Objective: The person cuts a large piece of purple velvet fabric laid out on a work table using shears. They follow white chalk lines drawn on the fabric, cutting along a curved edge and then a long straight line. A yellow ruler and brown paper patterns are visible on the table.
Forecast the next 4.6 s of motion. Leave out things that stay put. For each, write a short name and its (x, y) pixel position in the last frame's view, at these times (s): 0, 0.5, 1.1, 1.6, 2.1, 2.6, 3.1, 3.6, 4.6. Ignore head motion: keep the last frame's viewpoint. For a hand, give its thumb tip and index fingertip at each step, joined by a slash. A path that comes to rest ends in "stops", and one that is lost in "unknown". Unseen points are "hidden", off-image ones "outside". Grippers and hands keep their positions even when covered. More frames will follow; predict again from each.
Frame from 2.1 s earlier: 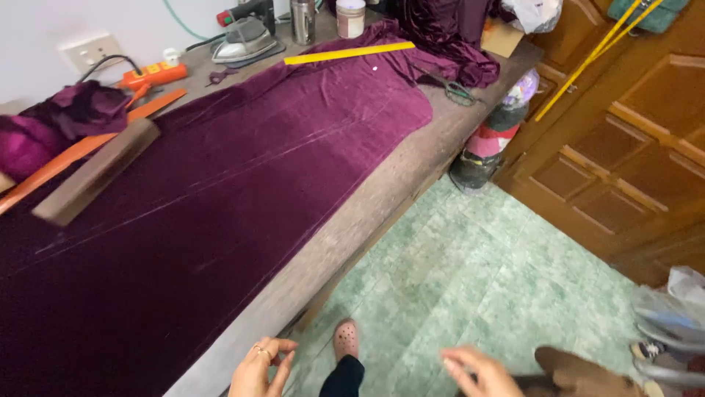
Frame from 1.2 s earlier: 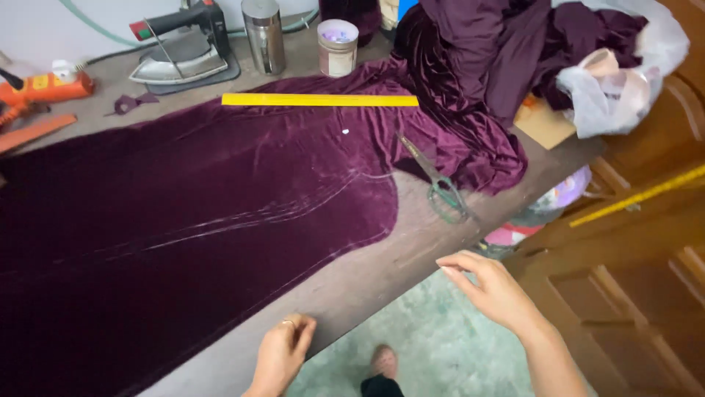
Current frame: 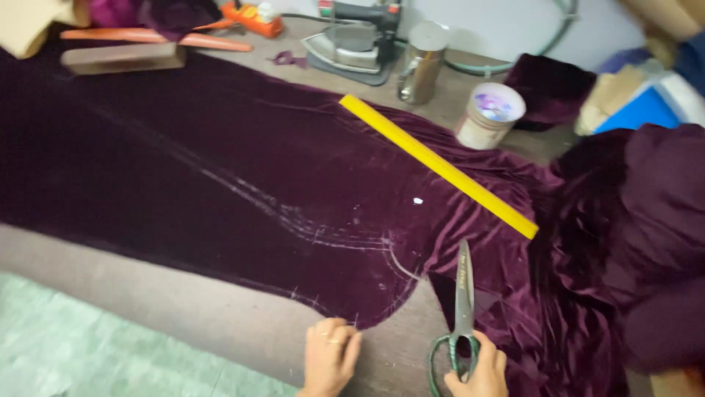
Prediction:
green-handled tailor's shears: (463, 328) (460, 288) (456, 237) (499, 268) (492, 281) (485, 280) (479, 262) (476, 249) (475, 248)
left hand: (357, 335)/(353, 335) (395, 326)/(393, 308) (408, 317)/(400, 293) (412, 318)/(405, 287) stops

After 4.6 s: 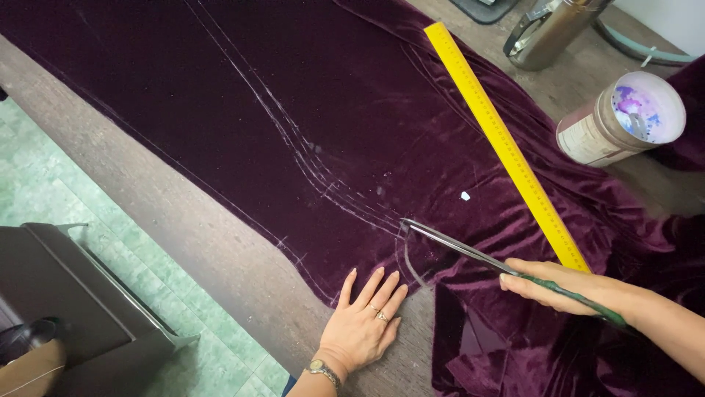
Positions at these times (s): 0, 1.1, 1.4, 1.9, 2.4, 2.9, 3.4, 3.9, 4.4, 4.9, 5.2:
green-handled tailor's shears: (513, 273) (508, 269) (509, 269) (510, 267) (503, 264) (496, 263) (495, 263) (495, 265) stops
right hand: (506, 282)/(499, 264) (501, 283)/(492, 282) (506, 284)/(499, 259) (509, 283)/(502, 258) (499, 278)/(494, 258) (487, 274)/(506, 284) (491, 277)/(489, 255) (487, 276)/(495, 284) (485, 278)/(507, 288) (485, 277)/(510, 287) (487, 280)/(501, 284)

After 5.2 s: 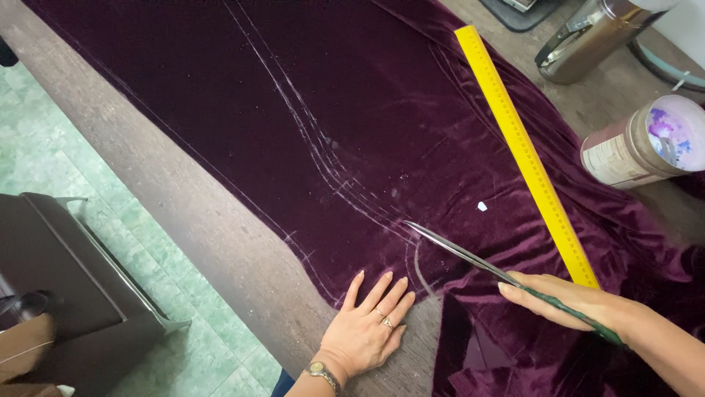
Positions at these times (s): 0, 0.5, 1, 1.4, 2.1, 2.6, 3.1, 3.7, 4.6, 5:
green-handled tailor's shears: (512, 282) (488, 267) (487, 267) (477, 261) (469, 259) (462, 256) (448, 253) (447, 255) (445, 253) (438, 247)
left hand: (406, 328)/(415, 294) (406, 329)/(414, 294) (407, 329)/(414, 294) (406, 328)/(414, 294) (406, 329)/(413, 294) (406, 329)/(414, 294) (405, 328)/(413, 295) (404, 328)/(412, 294) (399, 341)/(410, 311) (283, 258)/(298, 231)
right hand: (500, 293)/(512, 299) (477, 276)/(503, 285) (475, 276)/(505, 281) (463, 272)/(490, 282) (451, 267)/(483, 276) (448, 269)/(464, 280) (431, 261)/(452, 275) (430, 261)/(459, 271) (427, 262)/(445, 267) (423, 255)/(442, 271)

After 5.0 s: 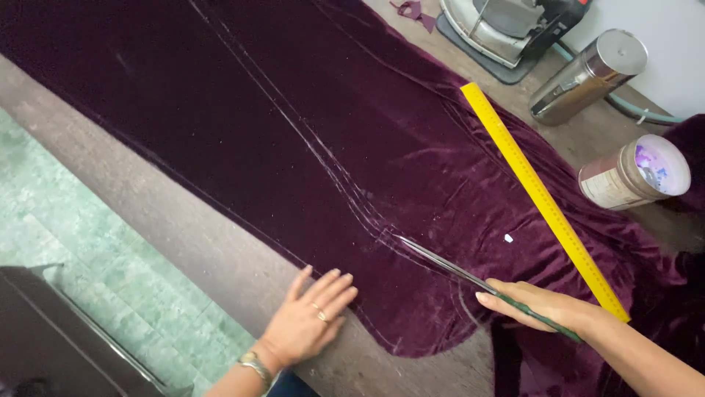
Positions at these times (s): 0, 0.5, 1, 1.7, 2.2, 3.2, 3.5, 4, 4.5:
green-handled tailor's shears: (488, 289) (480, 283) (476, 283) (471, 283) (470, 284) (459, 281) stops
right hand: (478, 299)/(494, 311) (473, 295)/(490, 304) (470, 292)/(470, 281) (463, 291)/(478, 306) (462, 293)/(480, 307) (448, 289)/(468, 303) stops

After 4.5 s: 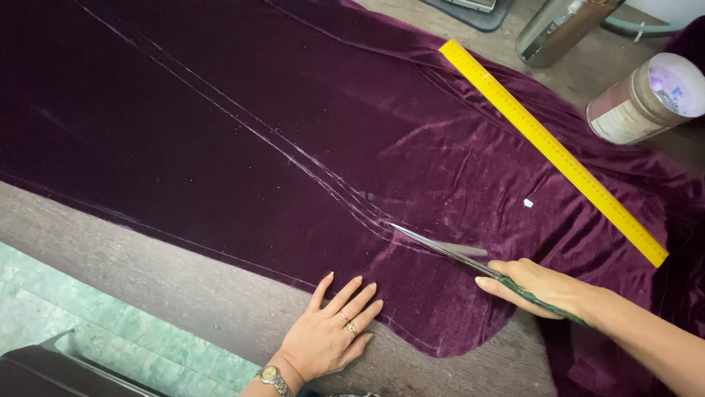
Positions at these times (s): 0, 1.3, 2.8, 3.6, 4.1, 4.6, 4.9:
green-handled tailor's shears: (488, 271) (474, 276) (442, 264) (423, 248) (422, 246) (419, 242) (408, 234)
left hand: (372, 337)/(383, 302) (370, 338)/(381, 305) (308, 307)/(319, 273) stops
right hand: (479, 283)/(506, 292) (461, 284)/(491, 297) (428, 271)/(452, 285) (407, 254)/(430, 266) (405, 252)/(434, 262) (405, 248)/(419, 267) (392, 238)/(411, 258)

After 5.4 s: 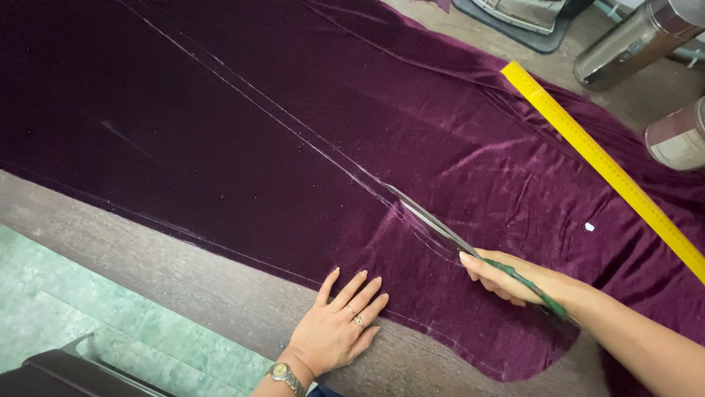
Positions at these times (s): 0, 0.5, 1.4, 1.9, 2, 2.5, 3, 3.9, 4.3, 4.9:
green-handled tailor's shears: (479, 256) (477, 256) (460, 237) (447, 224) (447, 223) (446, 223) (428, 207) (407, 191) (404, 195) (389, 180)
left hand: (380, 329)/(388, 297) (380, 329)/(388, 297) (379, 330)/(388, 296) (379, 331)/(387, 298) (379, 332)/(387, 298) (379, 332)/(388, 297) (378, 330)/(386, 298) (224, 252)/(203, 216) (146, 215)/(106, 190) (148, 204)/(111, 178)
right hand: (462, 255)/(478, 280) (458, 255)/(488, 272) (441, 239)/(471, 254) (428, 224)/(457, 239) (428, 224)/(456, 239) (426, 222)/(455, 238) (410, 209)/(436, 225) (390, 194)/(413, 210) (391, 202)/(416, 211) (374, 185)/(393, 199)

